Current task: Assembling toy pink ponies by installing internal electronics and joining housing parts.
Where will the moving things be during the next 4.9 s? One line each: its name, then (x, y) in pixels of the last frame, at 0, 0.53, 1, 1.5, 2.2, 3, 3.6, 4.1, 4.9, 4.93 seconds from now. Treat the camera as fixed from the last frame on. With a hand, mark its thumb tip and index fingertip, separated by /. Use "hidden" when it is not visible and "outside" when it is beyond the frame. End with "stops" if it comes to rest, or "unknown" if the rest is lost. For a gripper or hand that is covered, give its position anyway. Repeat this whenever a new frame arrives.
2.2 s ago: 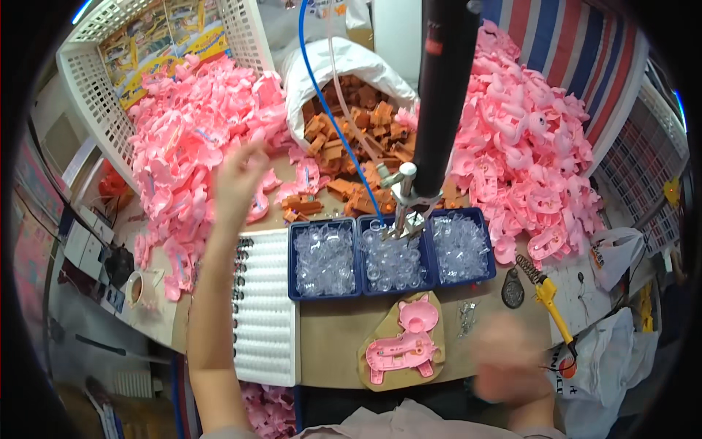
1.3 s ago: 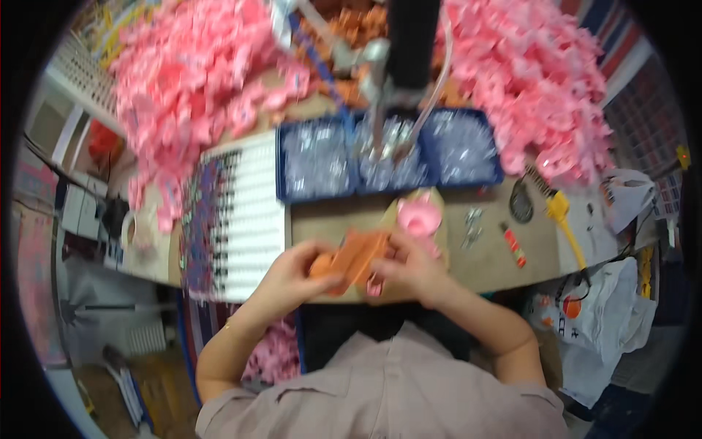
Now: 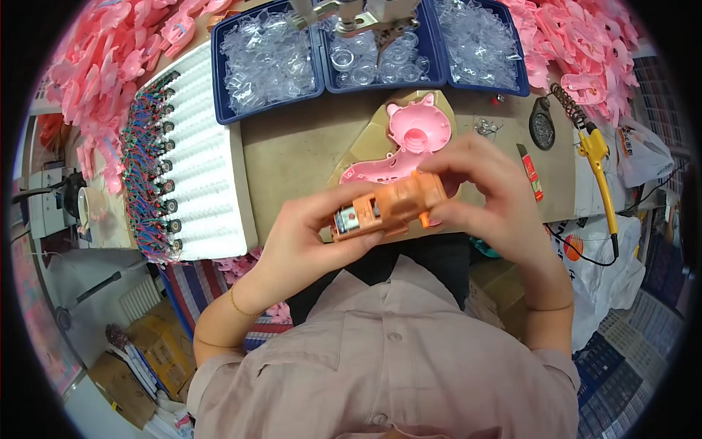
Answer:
orange plastic motor gearbox: (388, 206) (429, 173) (409, 166) stops
wire harness with speaker and LEDs: hidden hidden hidden (106, 151) (359, 161) (277, 136) (331, 185) (323, 202) (360, 226) (361, 226)
yellow soldering iron: (595, 149) (595, 149) (595, 149) (595, 149) (595, 149) (595, 149) (599, 140) (588, 207) (510, 267) (508, 271)
left hand: (373, 238)/(373, 184) (421, 212)/(399, 162) (136, 136)/(133, 139) (98, 147)/(99, 136) (339, 208)/(345, 183) (299, 194)/(295, 176) (339, 218)/(342, 206) (375, 243)/(382, 235) (381, 218)/(378, 215) (380, 217)/(377, 215)
right hand: (439, 207)/(432, 163) (456, 175)/(443, 143) (476, 157)/(467, 139) (474, 160)/(464, 150) (351, 113)/(343, 99) (374, 201)/(366, 163) (604, 150)/(614, 133) (602, 233)/(612, 205) (511, 320)/(556, 266) (507, 326)/(552, 272)

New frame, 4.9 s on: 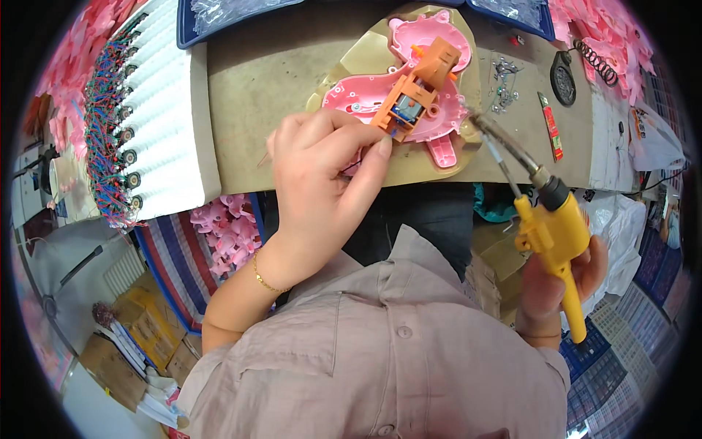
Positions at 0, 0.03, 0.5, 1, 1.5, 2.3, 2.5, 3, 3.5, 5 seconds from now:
wire harness with speaker and LEDs: (353, 162) (354, 163) (355, 167) (356, 168) (362, 171) (365, 155) (366, 155) (367, 156) (321, 142) (316, 164)
yellow soldering iron: (553, 228) (550, 233) (496, 244) (473, 234) (508, 234) (515, 211) (511, 207) (522, 215) (552, 192) (574, 186)
left hand: (382, 152)/(378, 148) (380, 151)/(376, 148) (379, 151)/(378, 151) (380, 152)/(377, 150) (382, 153)/(378, 150) (382, 140)/(378, 135) (383, 141)/(378, 136) (382, 141)/(378, 132) (284, 174)/(299, 165) (317, 164)/(313, 161)
right hand: (539, 297)/(593, 236) (534, 303)/(589, 242) (498, 314)/(538, 266) (486, 273)/(494, 223) (507, 310)/(534, 249) (503, 286)/(539, 223) (502, 279)/(538, 214) (525, 293)/(566, 232) (555, 264)/(590, 207) (575, 244)/(603, 201)

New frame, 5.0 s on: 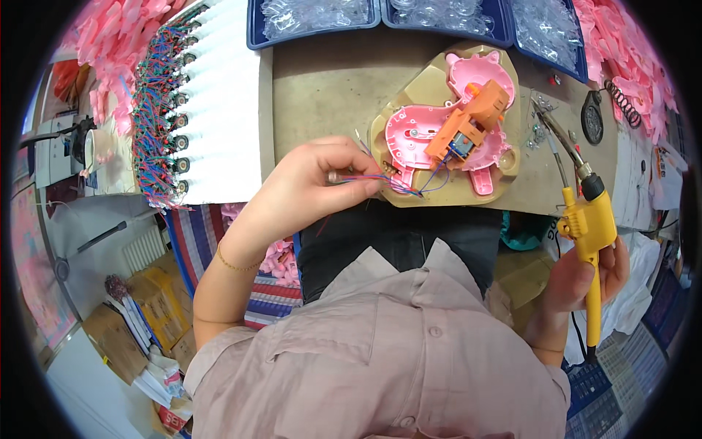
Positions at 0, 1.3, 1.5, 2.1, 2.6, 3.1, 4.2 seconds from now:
wire harness with speaker and LEDs: (375, 178) (370, 194) (372, 170) (434, 177) (411, 177) (407, 177) (404, 178)
yellow soldering iron: (589, 222) (587, 212) (589, 212) (591, 212) (552, 259) (530, 254) (554, 244)
left hand: (376, 178)/(371, 175) (336, 187)/(351, 168) (357, 165)/(381, 141) (426, 186)/(430, 177) (445, 174)/(443, 168) (439, 174)/(439, 166) (439, 170)/(437, 166)
right hand: (586, 273)/(615, 237) (585, 256)/(614, 226) (587, 255)/(616, 225) (593, 264)/(621, 217) (545, 309)/(589, 260) (532, 295)/(568, 248) (541, 305)/(584, 257)

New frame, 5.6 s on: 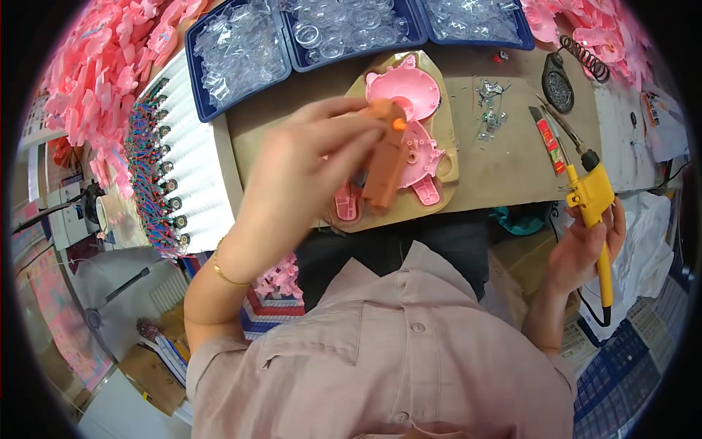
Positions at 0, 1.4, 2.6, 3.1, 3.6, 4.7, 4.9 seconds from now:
orange plastic motor gearbox: (384, 154) (368, 150) stops
wire harness with speaker and LEDs: (342, 217) (365, 183) (319, 214) (319, 214) (329, 217) (329, 138) (331, 136)
yellow soldering iron: (592, 194) (478, 250) (651, 102) (623, 100) (616, 105) stops
left hand: (366, 150)/(379, 131) (386, 172)/(374, 171) unknown
right hand: (601, 224)/(612, 192) (507, 277)/(482, 227) (647, 127)/(658, 113) (624, 123)/(633, 105) (413, 125)/(399, 111) (356, 186)/(356, 177) (356, 179)/(360, 171)

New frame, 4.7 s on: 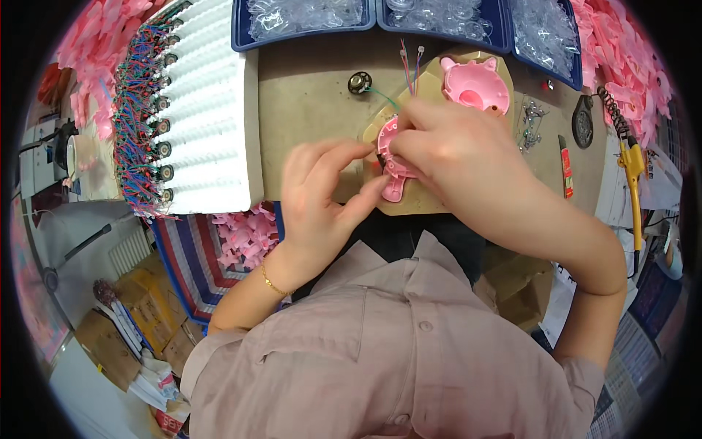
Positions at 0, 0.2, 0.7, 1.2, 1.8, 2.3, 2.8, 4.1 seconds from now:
orange plastic motor gearbox: (444, 135) (444, 135) (444, 135) (444, 135) (470, 157) (458, 162) (434, 204) (434, 204)
wire harness with speaker and LEDs: (397, 110) (397, 108) (378, 102) (374, 110) (415, 122) (410, 98) (445, 91) (450, 116)
left hand: (371, 173)/(363, 151) (362, 178)/(367, 159) (367, 181)/(378, 152) (362, 196)/(379, 152) (361, 199)/(385, 157) (406, 79)/(399, 68) (450, 97)/(438, 99) (430, 118)/(430, 96)
right hand: (414, 168)/(416, 159) (414, 160)/(421, 153) (400, 140)/(401, 120) (393, 151)/(395, 120) (497, 114)/(491, 98) (491, 158)/(496, 148) (465, 73)/(453, 63) (497, 162)/(494, 149)

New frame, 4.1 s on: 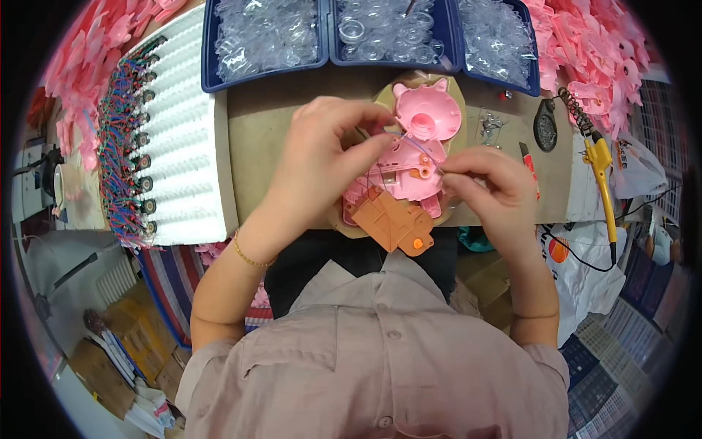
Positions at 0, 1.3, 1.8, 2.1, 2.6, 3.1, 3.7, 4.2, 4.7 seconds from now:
orange plastic motor gearbox: (393, 223) (393, 223) (393, 223) (393, 223) (358, 217) (401, 192) (386, 176) (417, 165) (419, 168)
wire harness with speaker and LEDs: (400, 140) (397, 132) (386, 123) (380, 124) (370, 126) (360, 129) stops
left hand: (383, 144)/(382, 123) (384, 134)/(382, 119) (382, 130)/(374, 112) (376, 132)/(369, 99) (338, 108)/(340, 107) (335, 203)/(331, 189) (338, 219)/(353, 191) (379, 197)/(397, 152) (390, 191)/(403, 155)
right hand: (449, 179)/(445, 167) (403, 167)/(398, 156) (400, 163)/(400, 152) (389, 174)/(394, 171) (344, 255)/(374, 230) (430, 212)/(411, 165) (424, 199)/(397, 146) (444, 194)/(447, 142) (431, 193)/(443, 153)

